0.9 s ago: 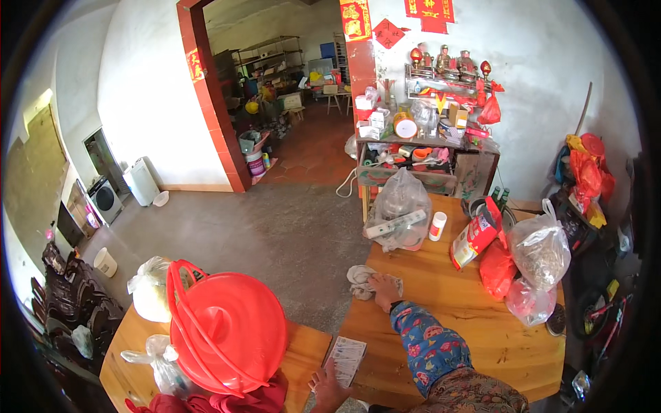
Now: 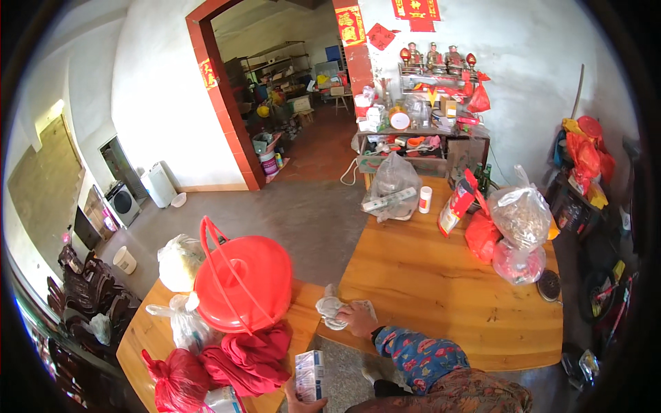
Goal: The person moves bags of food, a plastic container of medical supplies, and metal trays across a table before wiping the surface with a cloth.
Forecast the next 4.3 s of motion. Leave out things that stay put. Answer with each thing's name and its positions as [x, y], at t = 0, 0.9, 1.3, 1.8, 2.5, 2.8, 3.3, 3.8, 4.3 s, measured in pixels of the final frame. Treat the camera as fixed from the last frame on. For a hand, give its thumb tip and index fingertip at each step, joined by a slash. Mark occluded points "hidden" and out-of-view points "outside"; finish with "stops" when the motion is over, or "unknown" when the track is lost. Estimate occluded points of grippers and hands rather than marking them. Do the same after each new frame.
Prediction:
grey-white wiping cloth: [339, 311] [414, 301] [434, 285] [351, 323] [387, 380] [489, 334] [530, 342] [421, 327] [377, 331]
white and blue medicine box: [309, 376] [310, 379] [314, 383] [311, 390] [315, 397] [328, 389] [316, 397] [308, 396] [313, 377]
left hand: [324, 396]/[294, 374] [319, 401]/[291, 375] [323, 403]/[294, 376] outside/[291, 385] outside/[291, 389] [328, 412]/[305, 381] outside/[292, 390] outside/[289, 390] [316, 400]/[295, 371]
right hand: [349, 319]/[339, 314] [432, 301]/[426, 288] [430, 299]/[431, 285] [356, 333]/[349, 325] [395, 371]/[392, 364] [507, 334]/[506, 325] [512, 345]/[520, 337] [417, 345]/[414, 332] [396, 331]/[394, 321]

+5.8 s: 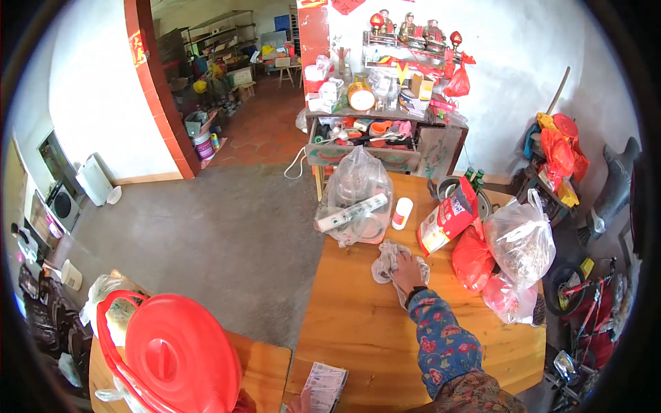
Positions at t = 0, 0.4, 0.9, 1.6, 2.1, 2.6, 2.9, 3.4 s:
grey-white wiping cloth: [396, 268] [359, 308] [333, 270] [335, 350] [396, 375] [482, 326] [432, 341] [349, 389]
white and blue medicine box: [324, 387] [329, 386] [330, 383] [316, 324] [341, 305] [337, 316] stops
left hand: [324, 409]/[305, 387] [324, 400]/[306, 384] [329, 396]/[314, 384] [323, 342]/[291, 317] [345, 322]/[323, 296] [333, 366]/[307, 348] outside/[303, 412] outside
right hand: [400, 268]/[401, 254] [361, 312]/[359, 298] [328, 275]/[328, 260] [319, 369]/[307, 358] [416, 380]/[411, 371] [468, 335]/[480, 320] [423, 350]/[427, 336] [347, 397]/[345, 390]

